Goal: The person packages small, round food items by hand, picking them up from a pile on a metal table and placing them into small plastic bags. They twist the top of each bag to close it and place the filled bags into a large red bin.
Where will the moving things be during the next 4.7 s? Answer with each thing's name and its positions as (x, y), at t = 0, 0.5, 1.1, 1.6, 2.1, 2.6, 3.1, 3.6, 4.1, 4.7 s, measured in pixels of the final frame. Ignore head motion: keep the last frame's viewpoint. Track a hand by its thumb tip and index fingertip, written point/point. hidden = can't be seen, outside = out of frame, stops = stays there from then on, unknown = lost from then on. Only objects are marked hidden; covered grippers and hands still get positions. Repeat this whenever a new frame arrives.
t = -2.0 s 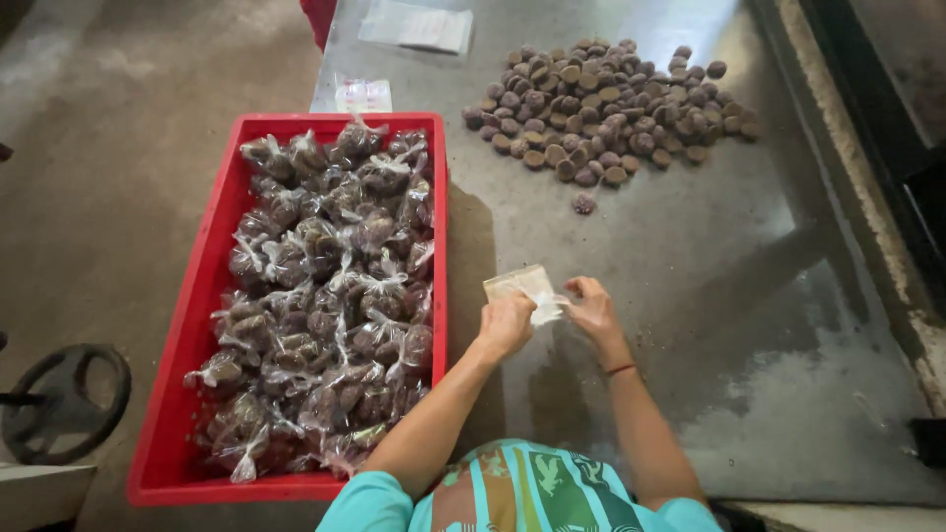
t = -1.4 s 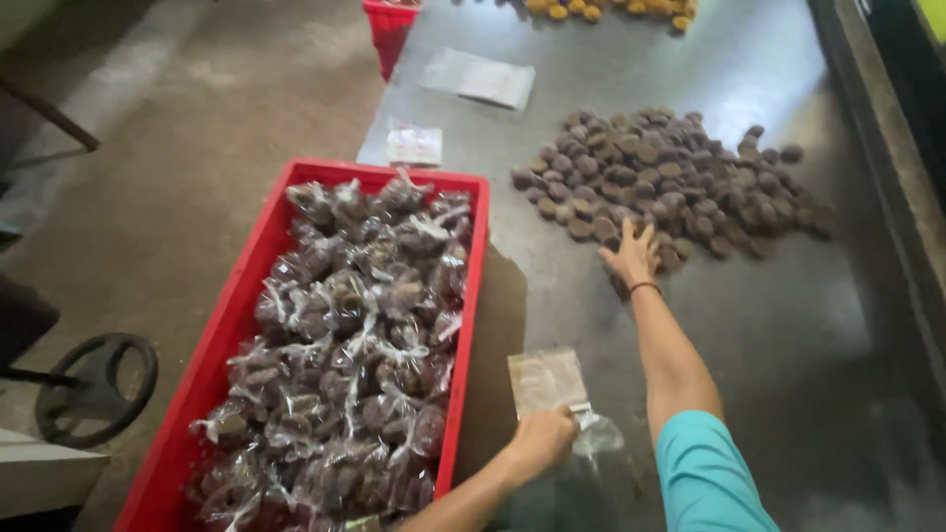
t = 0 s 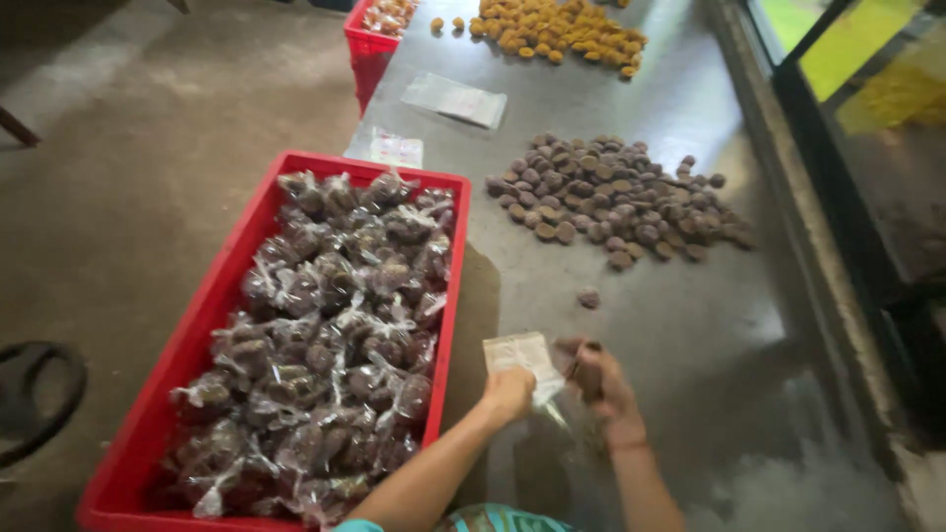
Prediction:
small clear plastic bag: (553, 399) (565, 414) (561, 415) (563, 408) (572, 412) (564, 401) (551, 421) (577, 426) (571, 408) (572, 408)
handful of round purple-brown cookies: (585, 372) (569, 427) (555, 441) (558, 434) (572, 433) (564, 417) (550, 438) (578, 445) (569, 430) (572, 426)
left hand: (523, 399)/(524, 394) (553, 433)/(557, 398) (559, 413)/(567, 380) (555, 400)/(569, 379) (568, 401)/(570, 392) (559, 390)/(550, 386) (558, 411)/(556, 415) (578, 418)/(577, 410) (577, 404)/(575, 395) (580, 395)/(577, 395)
right hand: (585, 355)/(573, 345) (583, 402)/(560, 404) (562, 430)/(561, 410) (585, 430)/(589, 421) (597, 422)/(593, 427) (583, 414)/(582, 411) (571, 433)/(560, 420) (593, 411)/(583, 403) (586, 418)/(576, 407) (586, 417)/(587, 405)

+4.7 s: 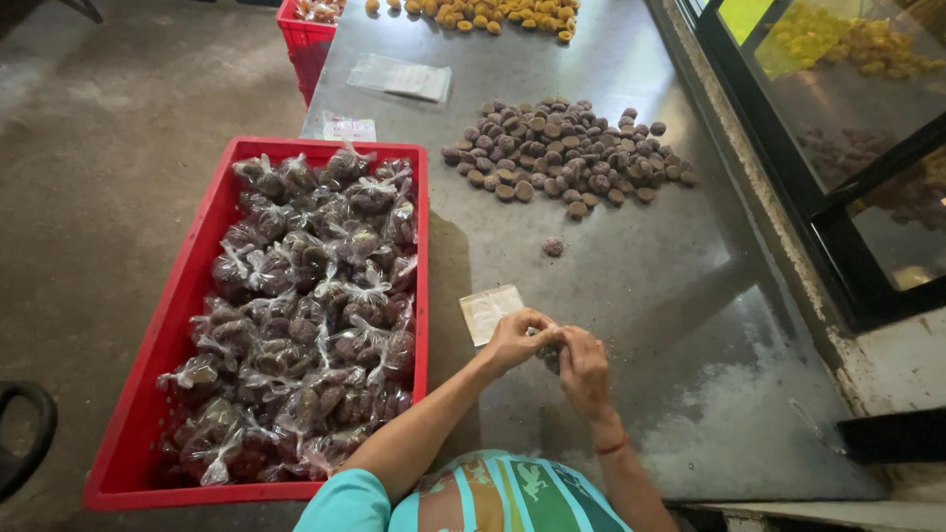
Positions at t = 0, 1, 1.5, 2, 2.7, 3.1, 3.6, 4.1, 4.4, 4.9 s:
small clear plastic bag: (551, 353) (452, 270) (332, 337) (191, 385) (175, 419) stops
handful of round purple-brown cookies: (551, 358) (425, 286) (294, 361) (143, 408) hidden hidden hidden hidden hidden hidden
left hand: (556, 330)/(553, 332) (517, 365)/(517, 365) (515, 362)/(516, 358) (504, 365)/(507, 359) (522, 385)/(527, 378) (527, 322)/(522, 321) (507, 289)/(517, 299) (520, 315)/(525, 309) (514, 299)/(519, 280) (486, 278)/(509, 279)
right hand: (562, 345)/(562, 336) (469, 295)/(461, 303) (327, 345)/(328, 346) (238, 424)/(222, 420) (491, 323)/(495, 315) (534, 310)/(536, 304) (518, 335)/(509, 324) (519, 336)/(513, 325) (550, 293)/(555, 272) (541, 290)/(538, 300)

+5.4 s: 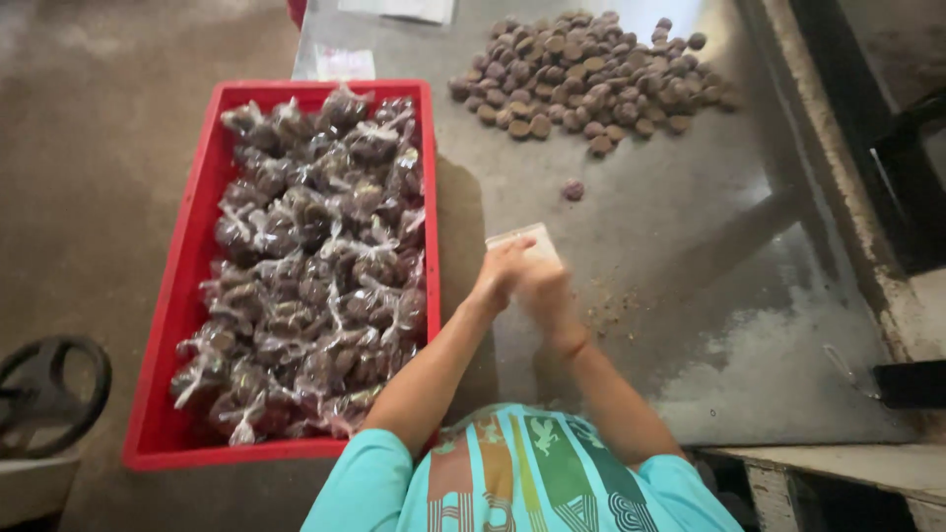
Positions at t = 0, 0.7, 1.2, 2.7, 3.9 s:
handful of round purple-brown cookies: hidden hidden hidden (598, 127) (619, 246)
round purple cookie: (572, 191) (572, 191) (572, 191) (572, 191) (612, 241)
left hand: (523, 246)/(533, 247) (550, 263)/(546, 269) (537, 249)/(536, 249) (525, 267)/(534, 251) (521, 275)/(530, 260)
right hand: (515, 265)/(512, 265) (551, 249)/(554, 261) (545, 263)/(543, 260) (575, 141)/(594, 110) (606, 245)/(620, 231)

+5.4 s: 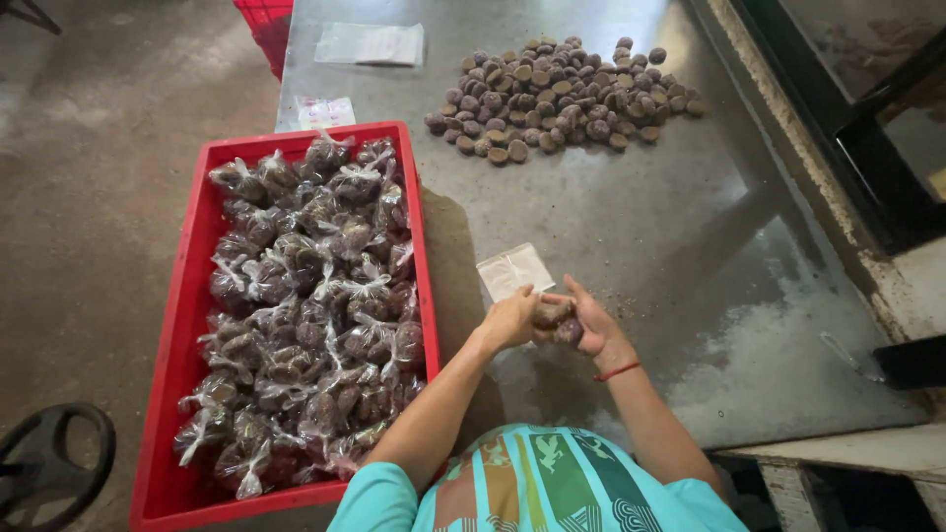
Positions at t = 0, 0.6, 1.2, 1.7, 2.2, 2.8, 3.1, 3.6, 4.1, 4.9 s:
small clear plastic bag: (532, 325) (519, 338) (517, 329) (515, 327) (527, 332) (528, 327) (555, 294) (558, 271) (582, 261) (554, 255)
handful of round purple-brown cookies: (557, 319) (546, 313) (511, 375) (530, 339) (531, 284) (547, 298) (556, 306) (560, 287) (582, 267) (553, 266)
left hand: (543, 332)/(538, 293) (550, 326)/(539, 304) (516, 281)/(513, 252) (513, 279)/(511, 246) (527, 290)/(535, 263) (526, 291)/(534, 258) (533, 267)/(530, 255) (544, 235)/(542, 221) (552, 237)/(554, 226) (542, 234)/(551, 244)
right hand: (566, 279)/(536, 297) (557, 300)/(548, 288) (514, 385)/(496, 364) (531, 325)/(518, 328) (536, 280)/(534, 268) (546, 306)/(540, 292) (581, 266)/(578, 274) (593, 231)/(589, 241) (606, 234)/(605, 237) (548, 213)/(541, 212)

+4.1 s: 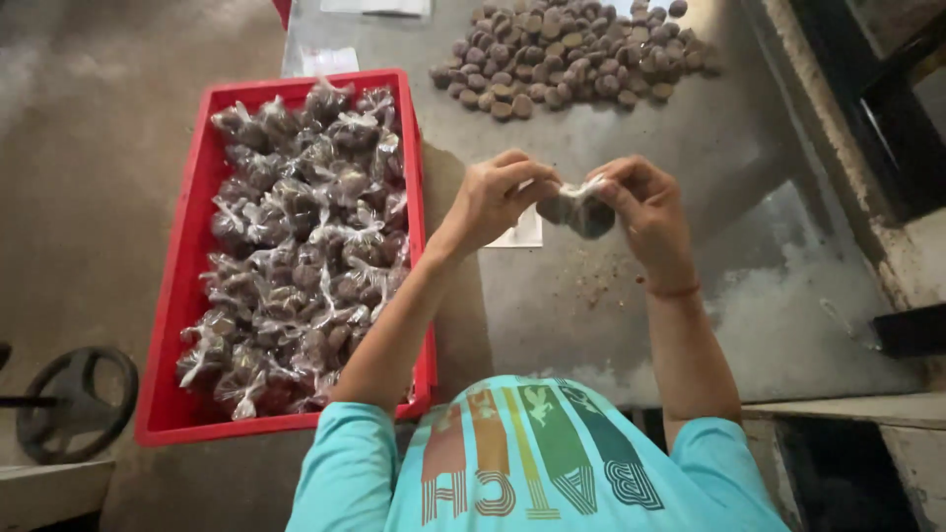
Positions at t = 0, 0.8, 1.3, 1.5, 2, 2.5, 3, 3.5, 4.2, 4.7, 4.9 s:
small clear plastic bag: (576, 208) (549, 202) (536, 201) (527, 199) (506, 225) (348, 265) hidden hidden hidden hidden hidden
small clear plastic bag: hidden hidden hidden hidden hidden hidden hidden (518, 227) (509, 221) (521, 238) (530, 260)
handful of round purple-brown cookies: (576, 214) (547, 214) (538, 212) (531, 207) (508, 224) (348, 271) hidden hidden hidden hidden hidden
left hand: (547, 183)/(549, 172) (538, 181)/(546, 192) (525, 174)/(523, 166) (524, 181)/(528, 185) (495, 194)/(503, 193) (492, 221)/(467, 215) (487, 205)/(489, 202) (506, 216)/(511, 212) (511, 225)/(503, 208) (510, 234)/(516, 232) (517, 260)/(534, 249)
right hand: (601, 179)/(601, 183) (544, 158)/(537, 157) (542, 171)/(531, 176) (533, 196)/(527, 187) (523, 224)/(523, 225) (381, 234)/(369, 237) (444, 214)/(446, 190) (531, 214)/(534, 217) (525, 217)/(522, 217) (520, 227)/(525, 224) (498, 187)/(513, 158)

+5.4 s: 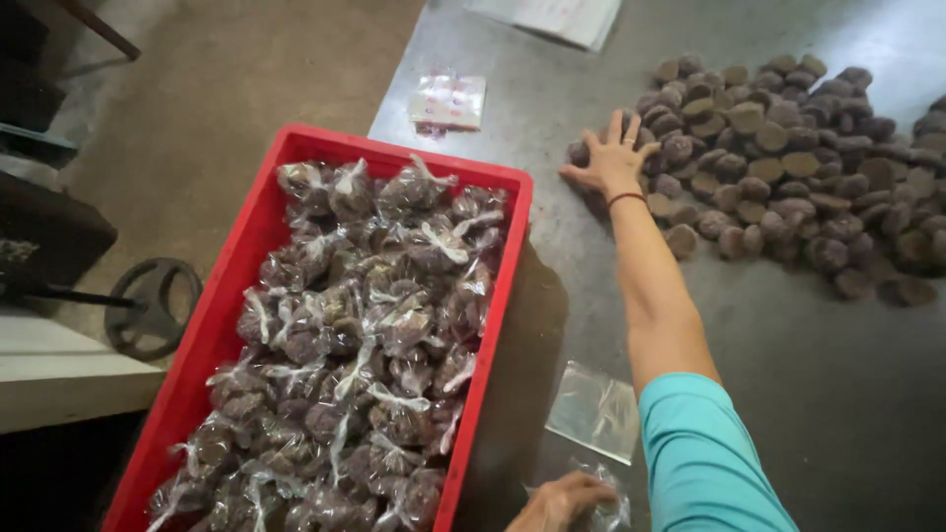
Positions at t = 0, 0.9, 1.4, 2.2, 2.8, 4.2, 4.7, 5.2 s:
small clear plastic bag: (599, 499) (583, 492) (563, 490) (528, 478) (559, 507) (558, 491) (565, 494) (585, 500)
handful of round purple-brown cookies: (609, 151) (673, 327) (723, 406) (629, 458) (616, 513) (569, 518) (596, 519) (635, 520)
small cluster of purple-brown cookies: hidden (704, 417) outside stops
left hand: (590, 505)/(610, 492) (586, 490)/(603, 471) (579, 487)/(601, 473) (559, 464)/(566, 440) (584, 508)/(613, 478) (580, 471)/(589, 432) (571, 453)/(583, 403) (585, 465)/(605, 421)
right hand: (564, 169)/(587, 126) (664, 338)/(662, 312) (763, 397)/(746, 380) (611, 455)/(637, 439) (629, 484)/(603, 470) (600, 453)/(594, 428) outside outside/(653, 522)

